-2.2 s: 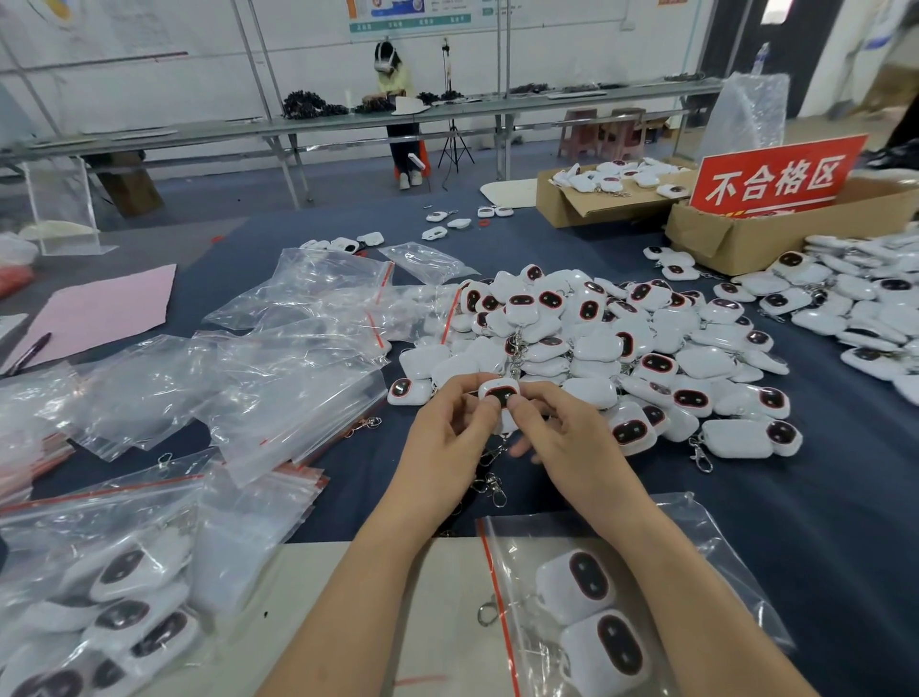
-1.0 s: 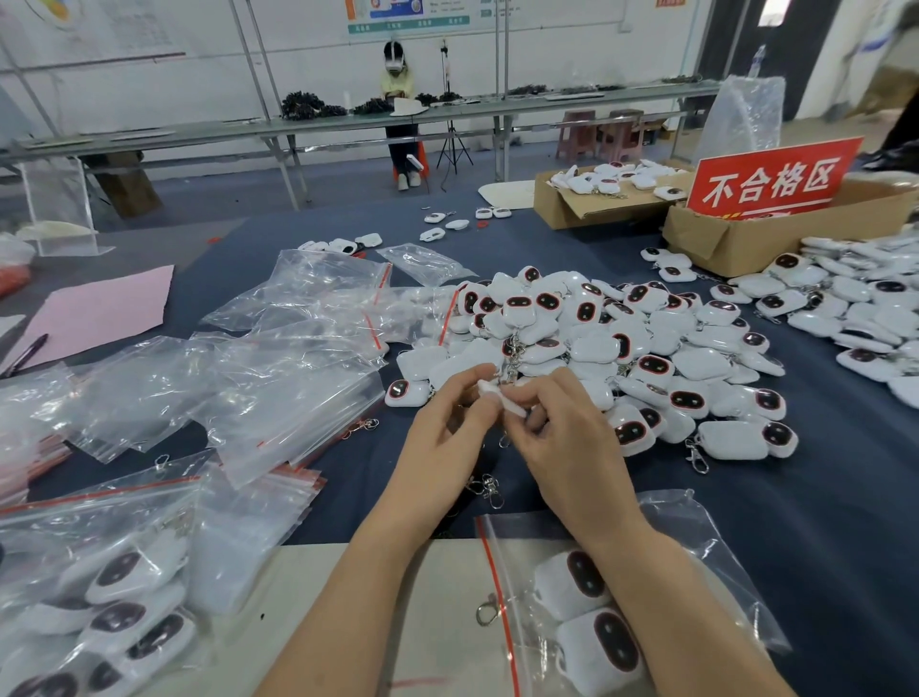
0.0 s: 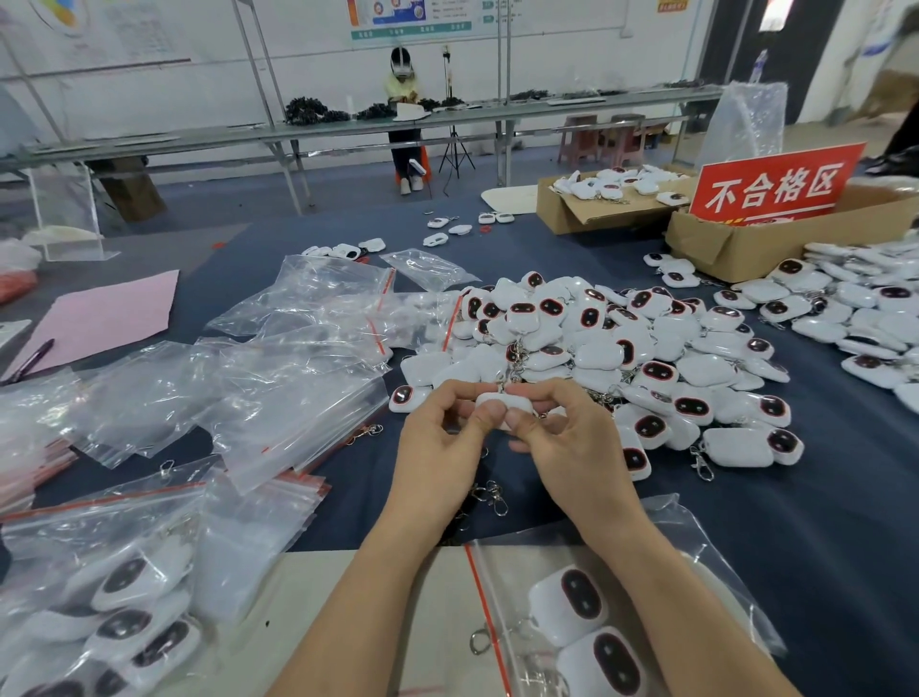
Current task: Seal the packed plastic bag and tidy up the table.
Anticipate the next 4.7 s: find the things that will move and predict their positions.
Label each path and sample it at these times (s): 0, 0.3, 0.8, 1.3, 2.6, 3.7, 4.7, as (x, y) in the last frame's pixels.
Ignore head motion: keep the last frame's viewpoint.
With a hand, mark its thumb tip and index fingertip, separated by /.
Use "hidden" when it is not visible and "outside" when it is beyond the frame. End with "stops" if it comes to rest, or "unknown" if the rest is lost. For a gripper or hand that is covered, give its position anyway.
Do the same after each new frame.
white key fob remote: (505, 407) (504, 414) (511, 400) (500, 401) (491, 398) (421, 537) (488, 552)
clear zip bag with red seal: (610, 608) (610, 608) (610, 608) (610, 608) (610, 608) (610, 608) (635, 611)
left hand: (495, 401)/(500, 393) (491, 408)/(497, 403) (495, 392)/(507, 376) (503, 399)/(502, 364) (479, 390)/(491, 366) (414, 534)/(427, 499) (463, 566)/(461, 536)
right hand: (505, 410)/(508, 391) (517, 404)/(507, 392) (534, 379)/(518, 366) (506, 414)/(497, 375) (513, 401)/(496, 384) (551, 476)/(514, 451) (514, 539)/(474, 509)

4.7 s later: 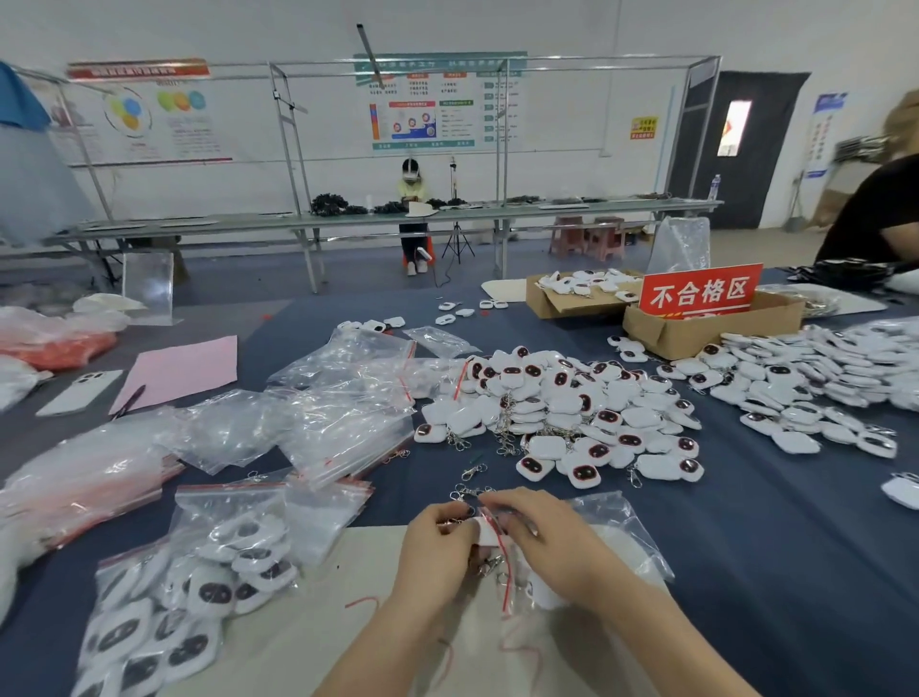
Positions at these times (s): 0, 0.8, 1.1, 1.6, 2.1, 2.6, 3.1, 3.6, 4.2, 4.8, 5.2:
white key fob remote: (485, 530) (516, 521) (526, 519) stops
white key fob remote: (429, 433) (429, 433) (429, 433) (431, 430) (475, 437) (485, 449) stops
clear zip bag with red seal: (577, 553) (571, 553) (561, 557) (554, 548) stops
left hand: (469, 533)/(468, 516) (452, 540)/(482, 490) (433, 498)/(463, 472) (436, 429)/(409, 418) (470, 441)/(478, 411) (481, 443)/(487, 434) (473, 450)/(485, 441) (482, 446)/(488, 439) (483, 459)/(485, 432) (482, 457)/(481, 435) (480, 457)/(476, 446)
right hand: (503, 513)/(477, 495) (529, 502)/(495, 489) (527, 486)/(497, 479) (493, 444)/(473, 439) (487, 435)/(482, 419) (488, 443)/(482, 427) (483, 452)/(480, 442) (489, 445)/(486, 440) (490, 446)/(485, 442) (485, 449)/(481, 437) (485, 462)/(486, 448)

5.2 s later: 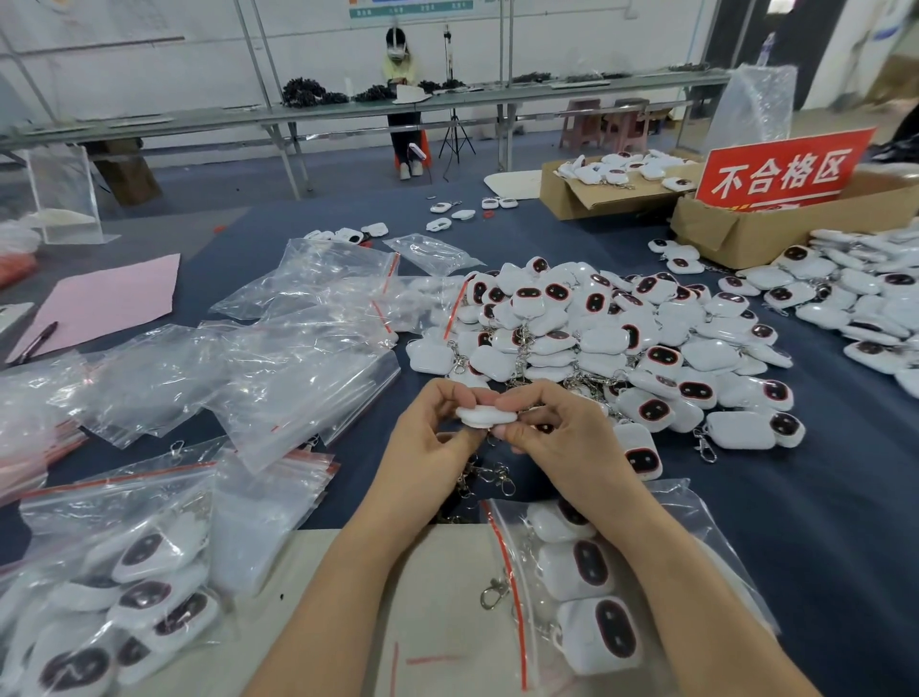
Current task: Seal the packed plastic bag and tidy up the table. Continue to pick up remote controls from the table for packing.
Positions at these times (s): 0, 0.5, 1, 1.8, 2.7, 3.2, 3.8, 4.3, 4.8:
white key fob remote: (485, 415) (491, 409) (488, 401) (489, 402) (485, 413) (492, 420) (488, 394) stops
left hand: (486, 426)/(480, 414) (509, 408)/(501, 382) (488, 407)/(488, 366) (468, 396)/(496, 397) (487, 412)/(475, 412) (469, 410)/(478, 411) (472, 399)/(484, 369) (476, 411)/(490, 372) (483, 398)/(497, 378)
right hand: (494, 429)/(496, 411) (511, 421)/(504, 405) (504, 410)/(504, 382) (499, 414)/(508, 395) (489, 419)/(497, 410) (505, 410)/(500, 402) (498, 411)/(492, 384) (498, 419)/(502, 371) (497, 411)/(506, 369)

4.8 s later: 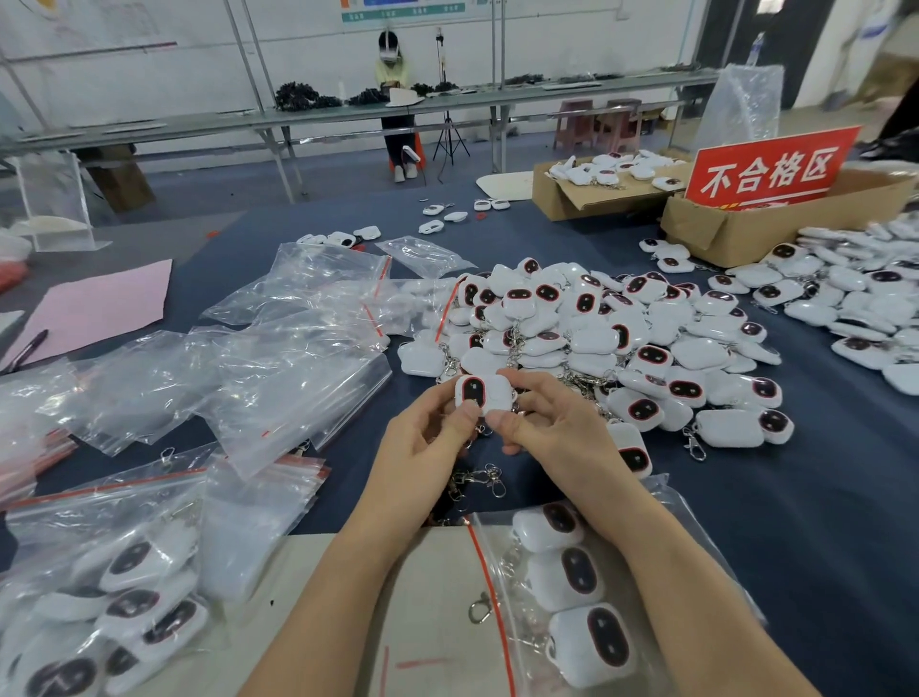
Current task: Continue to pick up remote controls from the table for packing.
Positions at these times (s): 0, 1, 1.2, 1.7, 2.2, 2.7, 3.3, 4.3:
white key fob remote: (484, 394) (417, 430) (404, 515) (503, 584) (577, 586) (557, 590) stops
white key fob remote: (462, 395) (462, 395) (462, 395) (462, 395) (462, 395) (462, 395) (457, 392) (484, 418)
left hand: (473, 399)/(487, 379) (411, 418)/(432, 406) (408, 497)/(421, 477) (484, 561)/(502, 551) (516, 566)/(519, 602) (419, 479)/(453, 466) (431, 382)/(446, 424) (476, 408)/(489, 414)
right hand: (487, 412)/(496, 370) (498, 405)/(480, 396) (502, 404)/(480, 399) (501, 406)/(480, 403) (500, 405)/(481, 403) (510, 397)/(489, 391) (493, 398)/(486, 381) (494, 409)/(484, 402)

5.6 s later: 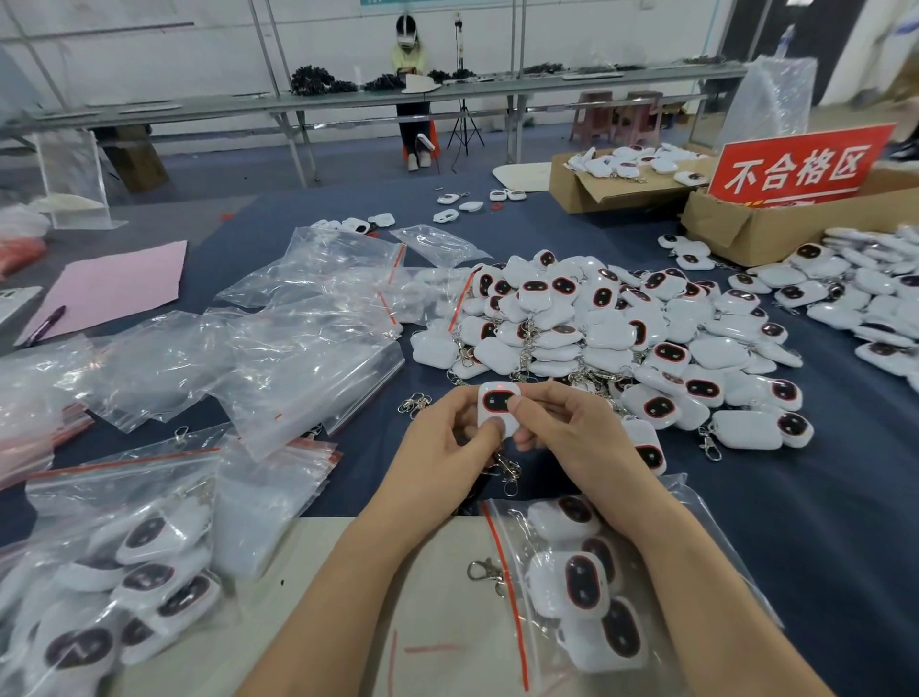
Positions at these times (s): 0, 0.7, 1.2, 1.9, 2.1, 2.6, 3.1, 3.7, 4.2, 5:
left hand: (498, 420)/(511, 394) (490, 417)/(488, 400) (498, 407)/(508, 401) (475, 397)/(490, 362) (478, 396)/(492, 368) (488, 389)/(507, 387) (491, 392)/(489, 354) (493, 396)/(498, 373) (497, 399)/(514, 384) (483, 391)/(497, 365)
right hand: (509, 401)/(503, 393) (493, 413)/(492, 386) (495, 413)/(504, 405) (502, 411)/(504, 389) (499, 412)/(506, 374) (499, 409)/(502, 375) (500, 404)/(499, 372) (499, 401)/(509, 394) (507, 399)/(510, 397) (516, 390)/(513, 385)

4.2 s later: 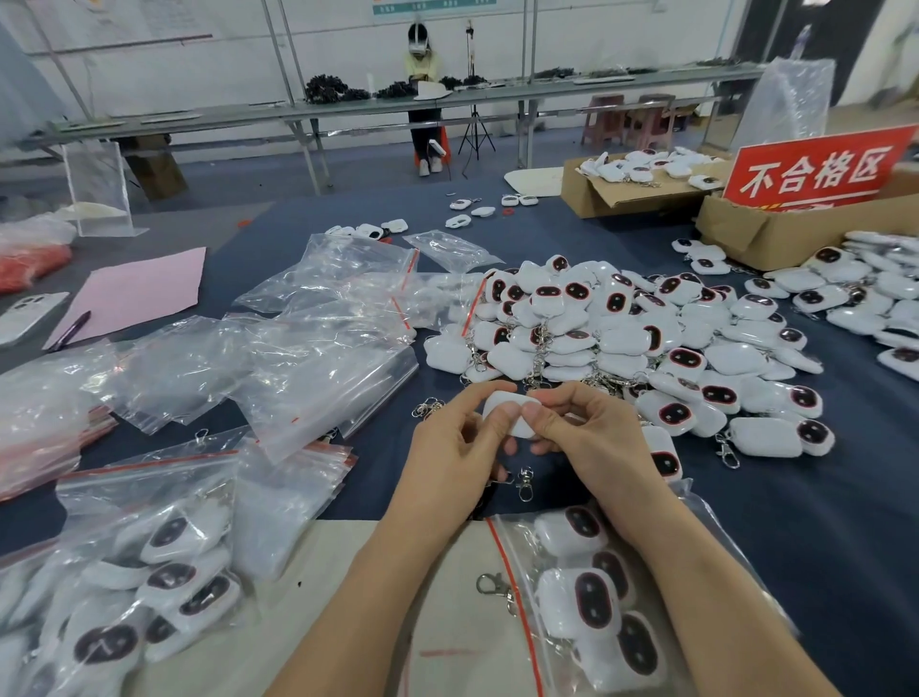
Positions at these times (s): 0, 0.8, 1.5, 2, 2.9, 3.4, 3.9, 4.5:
white key fob remote: (511, 412) (514, 405) (509, 407) (518, 407) (510, 397) (496, 385) (460, 503) (525, 557)
clear zip bag with red seal: (616, 599) (616, 599) (616, 599) (616, 599) (616, 599) (616, 599) (616, 599) (637, 600)
left hand: (511, 404)/(528, 390) (497, 396)/(511, 370) (487, 388)/(505, 382) (491, 394)/(512, 388) (489, 388)/(512, 377) (503, 387)/(513, 375) (468, 529)/(481, 451) (526, 578)/(518, 542)
right hand: (521, 405)/(524, 403) (530, 395)/(527, 390) (521, 408)/(519, 402) (543, 396)/(527, 391) (536, 401)/(526, 376) (530, 396)/(521, 371) (551, 415)/(519, 400) (568, 458)/(536, 448)

